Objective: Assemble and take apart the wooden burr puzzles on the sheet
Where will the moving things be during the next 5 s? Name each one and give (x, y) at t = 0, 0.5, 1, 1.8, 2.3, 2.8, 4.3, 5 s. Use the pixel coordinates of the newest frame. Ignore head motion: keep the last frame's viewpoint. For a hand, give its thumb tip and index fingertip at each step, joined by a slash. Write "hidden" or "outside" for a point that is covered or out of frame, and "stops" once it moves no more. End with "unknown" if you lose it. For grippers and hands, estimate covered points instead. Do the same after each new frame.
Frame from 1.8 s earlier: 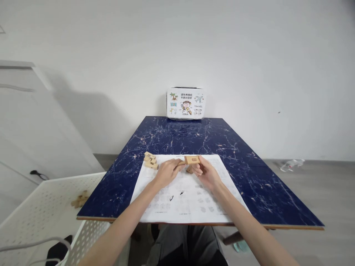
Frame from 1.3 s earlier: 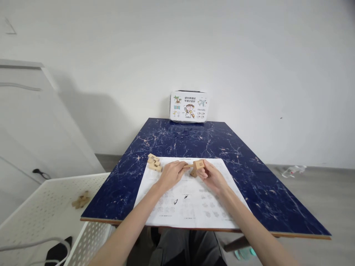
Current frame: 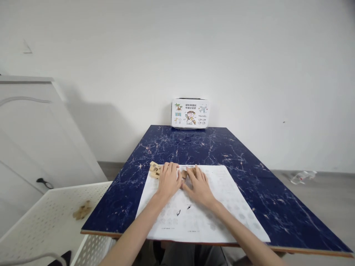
dark notched wooden piece: (189, 176) (175, 175) (169, 178) stops
dark notched wooden piece: (183, 174) (172, 176) (163, 181) stops
pale notched wooden block: (154, 175) (152, 180) (150, 186) (149, 184) (151, 188) stops
left hand: (178, 171)/(179, 171) (167, 170)/(164, 163) (154, 190)/(154, 176) (142, 186)/(140, 182) (142, 186)/(139, 188) (144, 188)/(142, 189) stops
right hand: (183, 183)/(187, 170) (171, 180)/(171, 168) (170, 190)/(169, 172) (205, 202)/(198, 200) (206, 202)/(199, 201) (205, 202)/(199, 204) stops

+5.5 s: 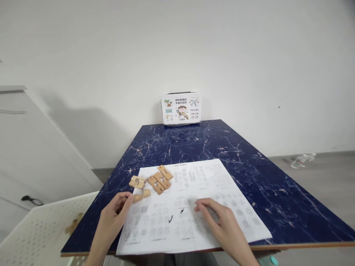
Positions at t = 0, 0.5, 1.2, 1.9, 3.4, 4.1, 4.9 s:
pale notched wooden block: (141, 195) (142, 195) (142, 195) (140, 194) (192, 194) (197, 198) (194, 203)
pale notched wooden block: (136, 185) (136, 185) (136, 185) (136, 185) (192, 188) (198, 192) (198, 193)
pale notched wooden block: (138, 180) (138, 180) (138, 180) (138, 180) (193, 182) (200, 188) (199, 188)
left hand: (132, 198)/(131, 197) (133, 198)/(131, 198) (135, 198)/(133, 196) (137, 199)/(135, 195) (195, 201)/(194, 177) (193, 182)/(196, 185) (193, 183)/(192, 185)
right hand: (201, 206)/(196, 208) (201, 206)/(196, 209) (201, 206)/(196, 208) (201, 206)/(196, 209) (209, 199)/(204, 195) (206, 199)/(206, 195) (199, 208)/(198, 206)

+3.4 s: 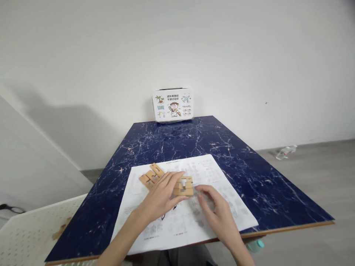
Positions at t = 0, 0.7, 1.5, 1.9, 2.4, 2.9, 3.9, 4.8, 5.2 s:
pale notched wooden block: (184, 192) (189, 195) (186, 200) (187, 190) stops
pale notched wooden block: (184, 185) (190, 189) (190, 190) (193, 185) (189, 154) (191, 156) (184, 163) (184, 174) (182, 170)
pale notched wooden block: (185, 180) (192, 185) (190, 185) (183, 182) (185, 173) (177, 166) (177, 169) (177, 161) (182, 157)
left hand: (187, 199)/(185, 175) (185, 180)/(188, 182) (185, 180)/(184, 183) (184, 178)/(183, 180) (182, 174)/(180, 175) (173, 160)/(172, 166) (175, 160)/(179, 165) (175, 161)/(178, 162) (182, 168)/(187, 177)
right hand: (201, 195)/(196, 191) (198, 195)/(197, 192) (191, 205)/(189, 203) (195, 189)/(194, 186) (193, 157)/(192, 154) (196, 155)/(192, 154) (192, 160)/(187, 159) (188, 169)/(182, 171) (189, 163)/(184, 163)

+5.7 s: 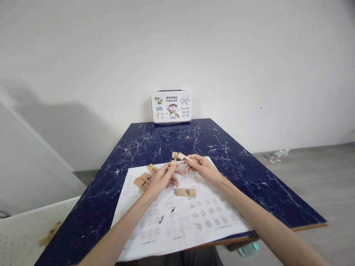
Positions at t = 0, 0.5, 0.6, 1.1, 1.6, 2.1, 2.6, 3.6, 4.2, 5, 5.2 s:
pale notched wooden block: (186, 192) (186, 192) (186, 192) (186, 192) (186, 192) (187, 186) (191, 169) (188, 167) (192, 164) (192, 167) (192, 167)
pale notched wooden block: (183, 157) (181, 160) (182, 159) (183, 160) (179, 160) (177, 160) (177, 166) (180, 172) stops
left hand: (177, 164)/(180, 168) (182, 170)/(183, 170) (181, 169)/(182, 170) (180, 168)/(180, 173) (177, 165)/(175, 170) (174, 163)/(175, 167) (173, 163)/(174, 167) (175, 165)/(178, 167) stops
right hand: (190, 160)/(186, 159) (184, 170)/(187, 171) (184, 170)/(187, 171) (181, 171)/(186, 172) (179, 178)/(181, 173) (179, 192)/(181, 190) (192, 160)/(192, 168) (192, 158)/(188, 159) (192, 158)/(188, 156) (190, 159)/(189, 166) (190, 159)/(189, 166)

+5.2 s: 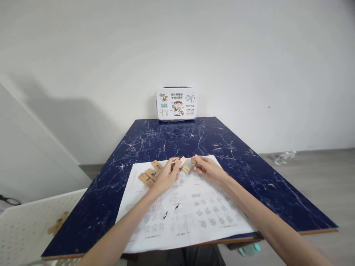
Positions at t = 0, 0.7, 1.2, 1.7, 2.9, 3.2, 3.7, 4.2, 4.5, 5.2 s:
pale notched wooden block: (197, 164) (191, 160) (189, 160) (189, 161) (186, 163) (187, 162) (187, 163) (187, 163) (186, 164) (185, 166)
pale notched wooden block: (181, 162) (179, 159) (182, 160) (181, 160) (180, 164) (182, 163) (182, 163) (181, 165) (181, 168) (180, 170)
left hand: (181, 161)/(182, 163) (178, 159)/(179, 160) (181, 162)/(182, 159) (181, 163)/(182, 160) (188, 175)/(182, 158) (182, 168)/(182, 157) (184, 170)/(180, 159) (182, 170)/(179, 159) (190, 178)/(181, 158) (186, 177)/(179, 159)
right hand: (195, 156)/(194, 163) (192, 159)/(190, 164) (190, 162)/(191, 164) (192, 161)/(190, 163) (189, 166)/(189, 165) (191, 162)/(190, 164) (191, 162)/(189, 163) (190, 163)/(189, 164) (189, 165)/(188, 164) (187, 168)/(185, 166)

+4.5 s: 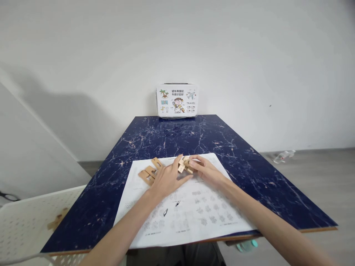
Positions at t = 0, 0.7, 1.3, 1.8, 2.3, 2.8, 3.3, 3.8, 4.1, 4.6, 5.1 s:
dark wooden piece with closed slot: (157, 163) (157, 163) (157, 163) (157, 163) (157, 163) (157, 163) (162, 167) (158, 164) (160, 164) (162, 165) (179, 170)
dark notched wooden piece: (151, 172) (151, 172) (151, 172) (151, 172) (151, 172) (151, 172) (153, 172) (154, 172) (152, 168) (156, 170) (173, 174)
dark notched wooden piece: (146, 177) (146, 177) (146, 177) (146, 177) (146, 177) (146, 177) hidden hidden hidden hidden (168, 176)
pale notched wooden block: (186, 161) (186, 163) (184, 166) (186, 171) (198, 154) (205, 152) stops
pale notched wooden block: (181, 166) (180, 167) (179, 169) (183, 175) (197, 153) (205, 150) stops
pale notched wooden block: (189, 169) (187, 170) (188, 172) (190, 176) (199, 158) (205, 154) stops
left hand: (191, 175)/(181, 156) (186, 174)/(180, 156) (188, 177)/(181, 154) (188, 181)/(186, 159) (186, 172)/(180, 154) (181, 170)/(181, 160) (171, 169)/(166, 155) (164, 177)/(159, 156) (162, 171)/(154, 154) (165, 172)/(159, 158) (182, 181)/(178, 162)
right hand: (190, 162)/(189, 161) (188, 166)/(186, 163) (189, 164)/(181, 161) (187, 165)/(189, 173) (200, 150)/(203, 158) (212, 147)/(216, 152) (192, 167)/(197, 171) stops

